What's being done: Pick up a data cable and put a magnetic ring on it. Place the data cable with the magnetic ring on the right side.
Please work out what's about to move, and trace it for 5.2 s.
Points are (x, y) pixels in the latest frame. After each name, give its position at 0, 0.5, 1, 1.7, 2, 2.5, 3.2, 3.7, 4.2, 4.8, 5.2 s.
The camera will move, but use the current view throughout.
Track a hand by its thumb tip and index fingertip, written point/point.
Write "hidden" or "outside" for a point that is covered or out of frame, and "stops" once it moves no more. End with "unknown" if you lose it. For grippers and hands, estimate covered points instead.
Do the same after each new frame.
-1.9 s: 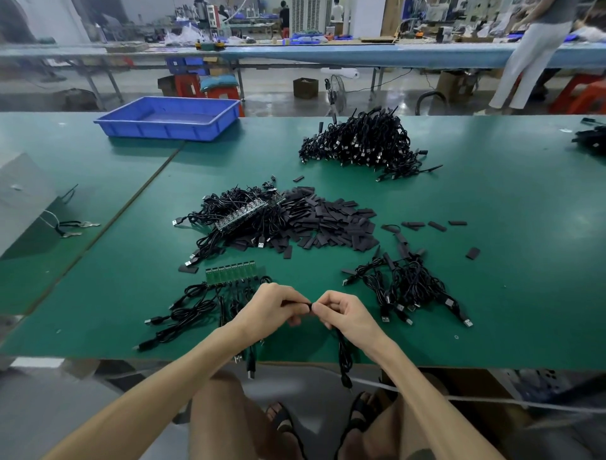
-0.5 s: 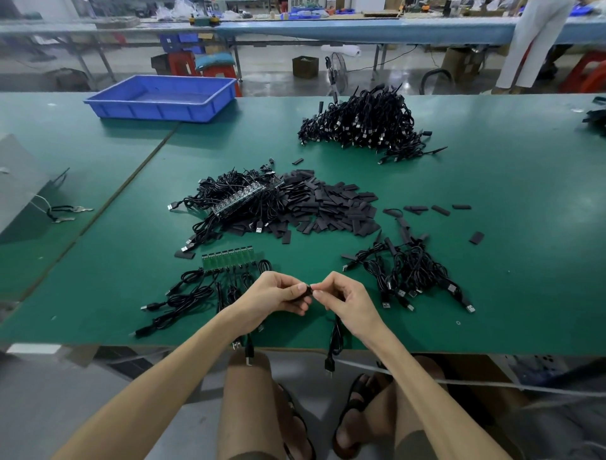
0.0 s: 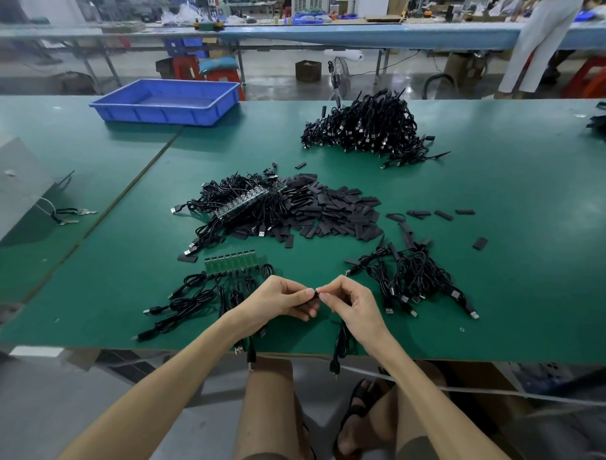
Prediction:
bundled black USB cable: (342, 340) (342, 339) (343, 339) (346, 337) (346, 337) (350, 330) (400, 261) (397, 269) (397, 269) hidden hidden
black magnetic ring sleeve: (312, 296) (312, 296) (313, 297) (312, 292) (311, 290) (328, 272) (396, 241) hidden hidden hidden hidden
green circuit board strip with attached black cables: (216, 292) (216, 292) (216, 292) (216, 292) (216, 292) (216, 292) (216, 292) (216, 292) (235, 294) (277, 310) (280, 311)
left hand: (314, 292)/(320, 301) (312, 294)/(319, 300) (314, 297)/(319, 299) (303, 290)/(316, 287) (302, 284)/(317, 286) (352, 309)/(345, 313) (394, 238)/(394, 245) (363, 242)/(371, 242) (249, 261)/(244, 254) (327, 282)/(329, 278) (325, 280)/(328, 279)
right hand: (321, 295)/(320, 297) (320, 296)/(319, 295) (318, 297)/(318, 298) (325, 289)/(323, 290) (323, 290)/(322, 291) (341, 275)/(338, 272) (357, 271)/(339, 274) (354, 269)/(356, 259) (353, 272)/(353, 263) (324, 285)/(329, 282) (324, 288)/(329, 285)

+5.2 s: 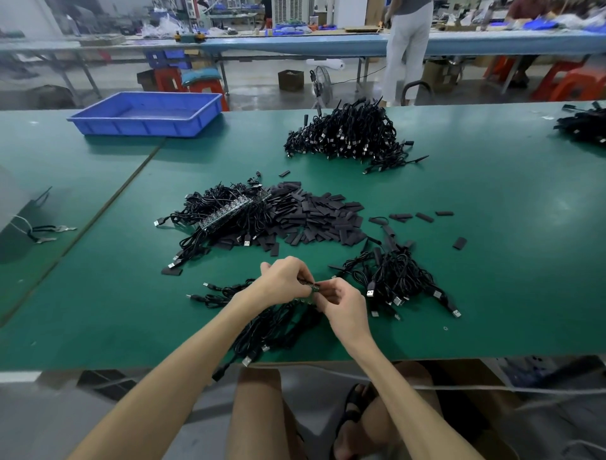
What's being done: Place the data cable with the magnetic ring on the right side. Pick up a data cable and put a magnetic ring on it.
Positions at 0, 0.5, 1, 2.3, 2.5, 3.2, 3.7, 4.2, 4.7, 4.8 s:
green circuit board strip with attached black cables: (266, 320) (267, 317) (246, 315) (210, 301) stops
bundled black USB cable: hidden (303, 324) (303, 322) (311, 321) (311, 321) (311, 326) (310, 327) (314, 326) (331, 333) (330, 334)
black magnetic ring sleeve: hidden hidden hidden (292, 285) (292, 285) (294, 284) (308, 289) (305, 281) stops
left hand: (310, 286)/(314, 286) (308, 281)/(307, 276) (296, 272)/(282, 264) (295, 268)/(283, 268) (286, 272)/(296, 266) (295, 285)/(292, 281) (309, 291)/(313, 281) (307, 282)/(302, 278) (302, 282)/(296, 280) (301, 284)/(298, 280)
right hand: (310, 295)/(314, 292) (313, 292)/(317, 293) (321, 287)/(324, 282) (323, 283)/(317, 278) (321, 286)/(315, 276) (316, 289)/(317, 277) (316, 290)/(316, 287) (321, 287)/(316, 274) (320, 285)/(322, 288) (319, 285)/(321, 292)

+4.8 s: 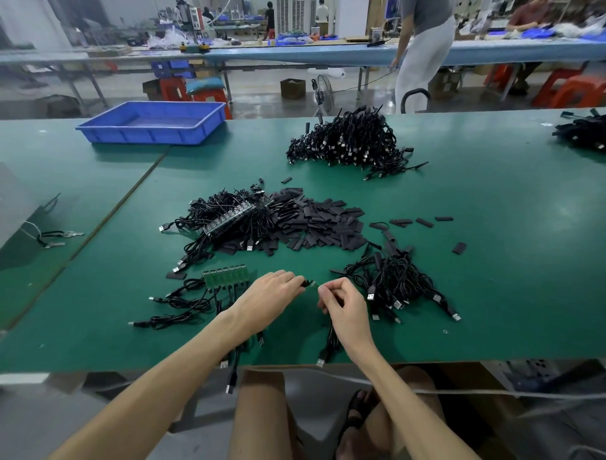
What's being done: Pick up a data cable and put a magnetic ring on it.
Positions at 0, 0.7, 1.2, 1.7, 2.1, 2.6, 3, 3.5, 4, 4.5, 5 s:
black magnetic ring sleeve: (304, 284) (303, 292) (304, 293) (305, 296) (307, 299) (309, 299) (306, 300) (308, 300) (303, 297) stops
left hand: (304, 287)/(300, 283) (282, 298)/(305, 284) (280, 299)/(305, 282) (290, 298)/(308, 285) (290, 301)/(307, 294) (291, 302)/(309, 297) (290, 307)/(305, 302) (289, 301)/(303, 300) stops
right hand: (321, 287)/(323, 294) (315, 292)/(316, 299) (319, 290)/(320, 299) (312, 293)/(314, 300) (315, 291)/(317, 296) (313, 292)/(316, 297) (311, 291)/(314, 296) (311, 293)/(313, 296) (309, 295)/(310, 295) (307, 305)/(308, 304) (306, 305)/(309, 304)

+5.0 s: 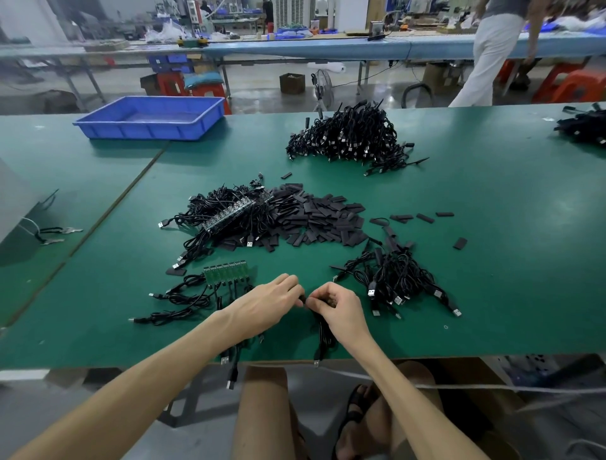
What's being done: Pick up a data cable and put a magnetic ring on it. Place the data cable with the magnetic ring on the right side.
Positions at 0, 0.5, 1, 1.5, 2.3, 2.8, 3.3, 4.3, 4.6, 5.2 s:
green circuit board strip with attached black cables: (213, 300) (213, 300) (213, 300) (213, 300) (213, 300) (220, 306) (248, 312) (267, 315) (221, 298) (207, 288)
bundled black USB cable: (325, 334) (330, 332) (328, 330) (325, 327) (375, 263) (373, 270) (373, 270) hidden hidden hidden
black magnetic ring sleeve: (302, 298) (305, 300) (302, 296) (303, 291) (370, 239) hidden hidden hidden hidden hidden
bundled black USB cable: hidden hidden hidden hidden hidden hidden hidden (286, 331) (296, 318) (315, 328)
left hand: (288, 299)/(301, 294) (290, 299)/(303, 298) (295, 293)/(305, 292) (295, 280)/(305, 286) (376, 251)/(367, 257) (268, 258)/(256, 249) (286, 284)/(279, 282) (307, 283)/(301, 281) (252, 258)/(242, 254) (268, 275)/(277, 260)
right hand: (306, 302)/(309, 301) (308, 303)/(317, 296) (309, 299)/(319, 296) (311, 295)/(318, 292) (321, 289)/(321, 282) (320, 291)/(318, 286) (310, 291)/(312, 287) (316, 292)/(319, 296) (332, 283)/(327, 284) (329, 282)/(323, 280)

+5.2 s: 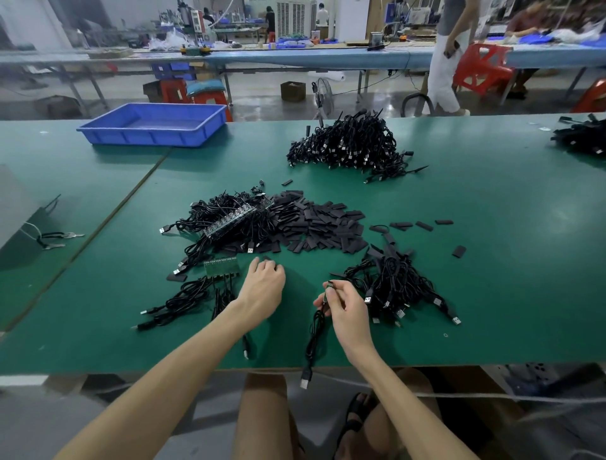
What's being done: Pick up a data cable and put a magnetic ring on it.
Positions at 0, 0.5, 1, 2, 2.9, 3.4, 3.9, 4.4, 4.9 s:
bundled black USB cable: (315, 335) (327, 339) (325, 342) (331, 344) (337, 352) (338, 353) (339, 354) (330, 347) (322, 342)
black magnetic ring sleeve: hidden (277, 289) (286, 287) (295, 289) (300, 297) (299, 302) (303, 307) (294, 300) (291, 305)
left hand: (268, 281)/(278, 266) (268, 289)/(284, 285) (288, 288)/(288, 285) (277, 301)/(304, 285) (273, 299)/(304, 289) (280, 301)/(303, 294) (288, 304)/(307, 300) (273, 302)/(290, 299) (275, 306)/(287, 306)
right hand: (330, 289)/(323, 287) (323, 290)/(317, 288) (313, 299)/(308, 290) (312, 298)/(317, 300) (310, 302)/(318, 303) (309, 304)/(315, 306) (308, 306)/(314, 307) (303, 303)/(308, 301) (305, 311)/(307, 309)

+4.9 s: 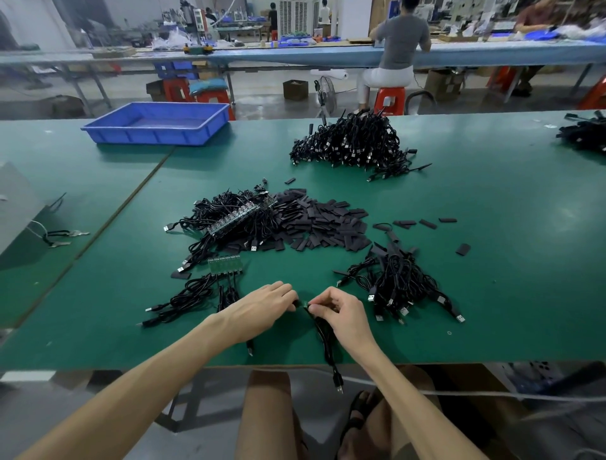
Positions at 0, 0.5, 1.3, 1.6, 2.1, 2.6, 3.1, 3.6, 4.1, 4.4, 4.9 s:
left hand: (279, 304)/(291, 304) (265, 297)/(284, 299) (272, 300)/(287, 305) (269, 304)/(289, 303) (284, 307)/(291, 318) (300, 297)/(301, 318) stops
right hand: (309, 309)/(311, 307) (299, 319)/(304, 302) (309, 311)/(306, 307) (307, 309)/(308, 306) (313, 307)/(309, 302) (314, 301)/(312, 299) (311, 306)/(310, 304) (308, 310)/(307, 307) stops

